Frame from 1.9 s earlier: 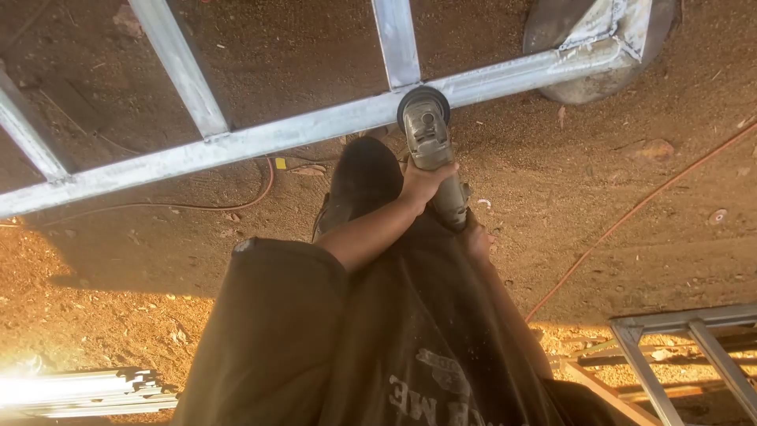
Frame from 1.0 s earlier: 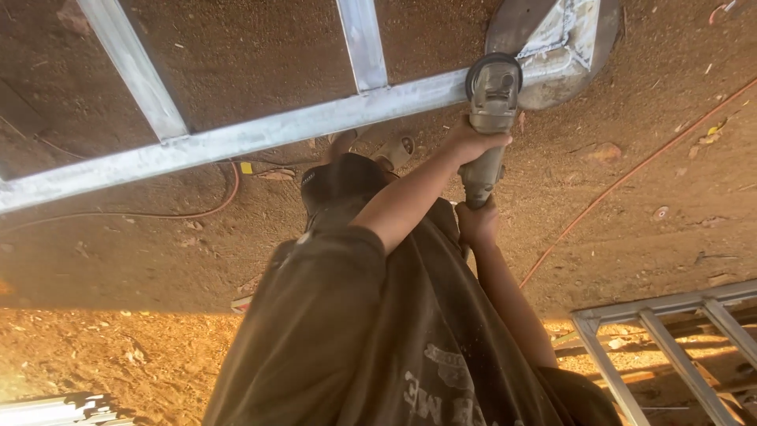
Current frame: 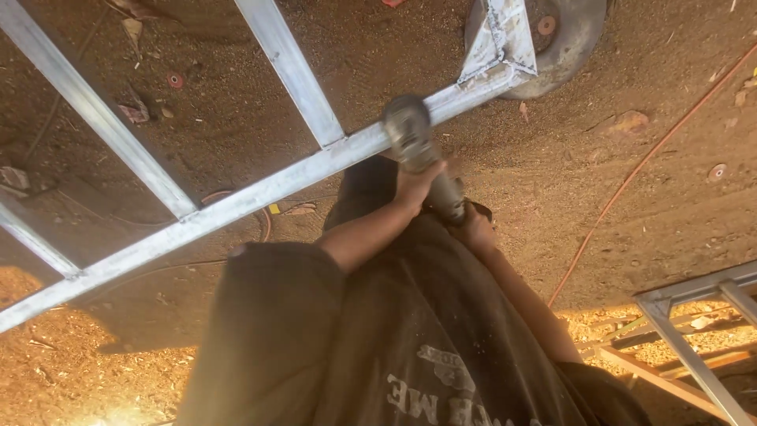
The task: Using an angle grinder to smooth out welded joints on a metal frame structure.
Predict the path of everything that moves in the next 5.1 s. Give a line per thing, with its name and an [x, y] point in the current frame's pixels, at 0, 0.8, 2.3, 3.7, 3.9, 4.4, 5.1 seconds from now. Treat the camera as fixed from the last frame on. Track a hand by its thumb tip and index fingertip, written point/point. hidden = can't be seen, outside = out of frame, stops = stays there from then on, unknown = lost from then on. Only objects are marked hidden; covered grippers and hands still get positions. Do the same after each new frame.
grey corded angle grinder: [422, 159] [436, 156] [479, 154] [345, 195] [417, 153] [406, 153] [541, 98]
left hand: [457, 156]/[427, 151] [473, 155]/[443, 148] [497, 173]/[472, 160] [355, 189]/[343, 185] [446, 152]/[420, 139] [431, 154]/[413, 146] [589, 108]/[547, 90]
right hand: [445, 228]/[460, 209] [475, 215]/[488, 198] [491, 223]/[507, 206] [412, 224]/[417, 198] [451, 214]/[475, 188] [470, 203]/[477, 187] [550, 179]/[571, 164]

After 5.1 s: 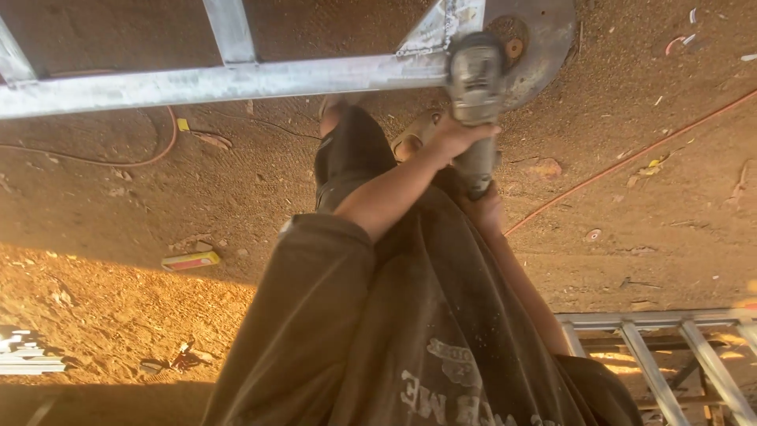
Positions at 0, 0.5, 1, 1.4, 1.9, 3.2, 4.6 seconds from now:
grey corded angle grinder: [475, 112] [445, 111] [449, 110] [484, 75] [463, 82] [471, 96] [456, 129]
left hand: [506, 138]/[481, 105] [479, 130]/[446, 101] [488, 131]/[452, 108] [509, 84]/[476, 68] [489, 93]/[456, 71] [496, 107]/[461, 90] [467, 155]/[447, 126]
right hand: [460, 195]/[482, 187] [432, 193]/[453, 188] [432, 195]/[448, 193] [497, 165]/[502, 157] [487, 171]/[494, 164] [465, 187]/[474, 184] [429, 209]/[442, 207]

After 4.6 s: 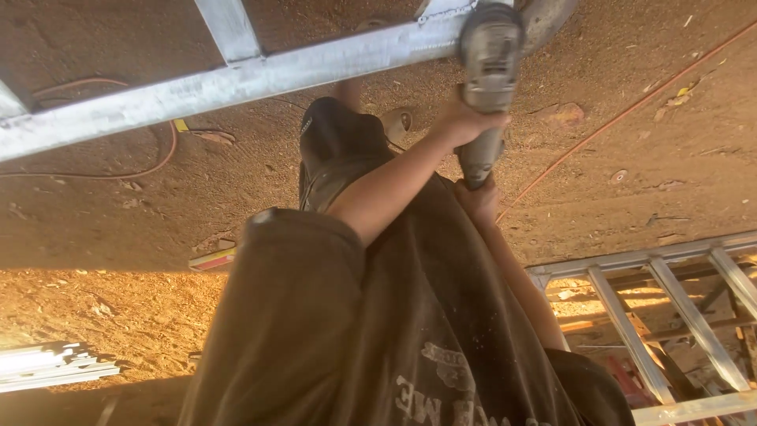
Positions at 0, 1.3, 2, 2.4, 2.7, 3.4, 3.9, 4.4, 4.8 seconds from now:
grey corded angle grinder: [486, 95] [479, 101] [518, 98] [453, 100] [464, 98] [494, 96] [515, 106] [509, 98] [561, 22]
left hand: [509, 127]/[477, 93] [497, 132]/[473, 99] [538, 129]/[521, 100] [517, 127]/[464, 94] [536, 120]/[479, 91] [559, 105]/[504, 89] [597, 102]/[514, 95] [582, 92]/[513, 92] [618, 15]/[582, 1]
right hand: [460, 186]/[473, 181] [460, 185]/[472, 176] [476, 189]/[484, 183] [429, 187]/[443, 178] [447, 186]/[461, 170] [489, 185]/[496, 165] [521, 182]/[522, 144] [523, 176]/[528, 148] [597, 93]/[606, 75]

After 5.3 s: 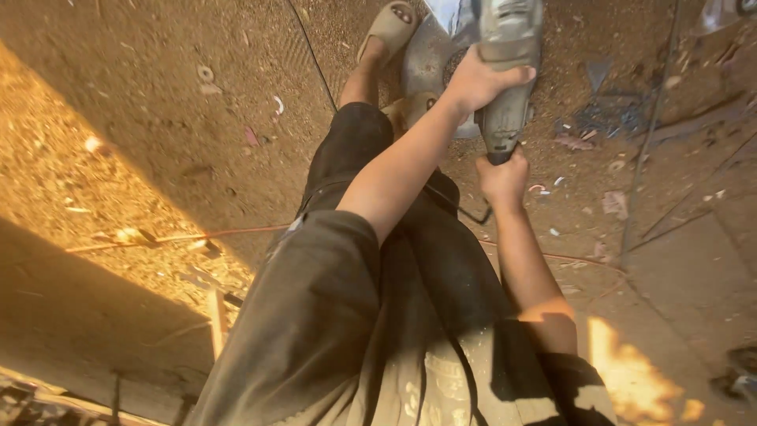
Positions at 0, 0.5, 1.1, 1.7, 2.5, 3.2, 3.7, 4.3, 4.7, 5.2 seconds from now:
grey corded angle grinder: [507, 59] [506, 45] [517, 39] [460, 52] [426, 56] [513, 49] [518, 58] [481, 84] [583, 25] [576, 22]
left hand: [533, 75]/[525, 58] [531, 61]/[524, 39] [540, 58]/[534, 42] [501, 56]/[477, 30] [475, 78]/[440, 52] [545, 67]/[527, 39] [552, 65]/[537, 29] [522, 102]/[490, 72] [588, 22]/[578, 8] [595, 7]/outside
right hand: [482, 159]/[494, 154] [492, 156]/[500, 150] [488, 153]/[500, 146] [450, 158]/[461, 148] [400, 149]/[410, 147] [477, 147]/[489, 143] [496, 152]/[500, 149] [477, 179]/[490, 175] [539, 111]/[549, 99] [534, 109]/[545, 103]

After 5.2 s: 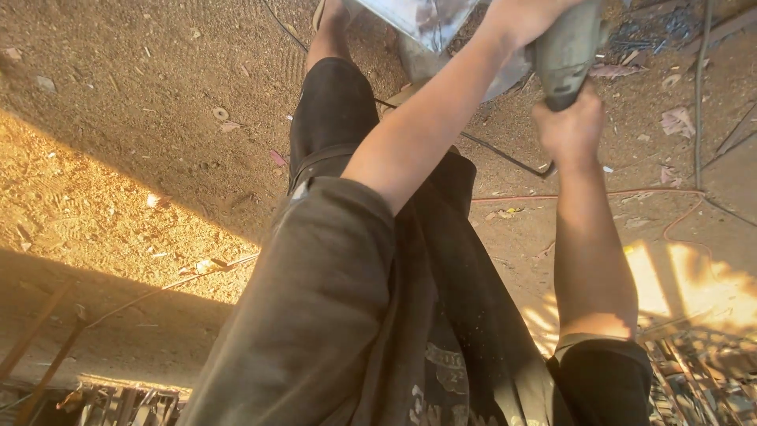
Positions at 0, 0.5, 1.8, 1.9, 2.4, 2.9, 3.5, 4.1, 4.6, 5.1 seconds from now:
grey corded angle grinder: [571, 17] [581, 22] outside [553, 4] outside [508, 57] [672, 112] [583, 249] outside outside
left hand: [586, 17]/outside [601, 8]/[586, 2] outside [605, 22]/outside outside [562, 64]/[510, 40] outside/[671, 109] [679, 268]/[574, 212] outside outside
right hand: [544, 106]/[555, 98] [544, 104]/[566, 82] [564, 96]/[574, 85] [543, 131]/[552, 126] [563, 95]/[581, 79] [535, 153]/[546, 128] [665, 199]/[667, 176] [675, 282]/[650, 238] outside outside

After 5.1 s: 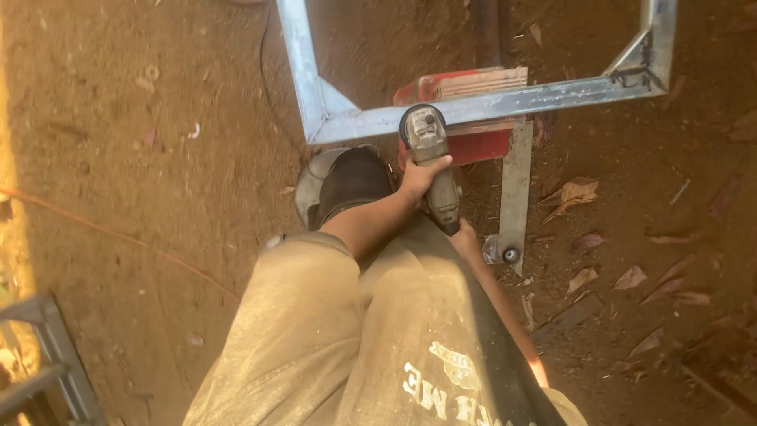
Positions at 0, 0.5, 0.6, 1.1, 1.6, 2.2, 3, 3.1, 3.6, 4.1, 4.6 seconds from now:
grey corded angle grinder: [433, 166] [454, 157] [450, 151] [425, 152] [411, 151] [415, 160] [406, 159] [373, 160] [376, 159] [442, 154] [424, 153]
left hand: [461, 154]/[429, 152] [476, 153]/[453, 147] [470, 147]/[448, 142] [438, 144]/[419, 140] [430, 133]/[412, 131] [433, 149]/[415, 143] [422, 152]/[404, 146] [392, 151]/[372, 146] [393, 148]/[374, 144] [458, 147]/[436, 140] [451, 146]/[426, 141]
right hand: [438, 227]/[451, 220] [445, 223]/[456, 222] [442, 220]/[453, 218] [422, 225]/[434, 221] [415, 228]/[428, 223] [415, 233]/[430, 227] [410, 232]/[425, 223] [393, 230]/[407, 219] [398, 229]/[408, 216] [445, 227]/[455, 220] [446, 220]/[454, 210]

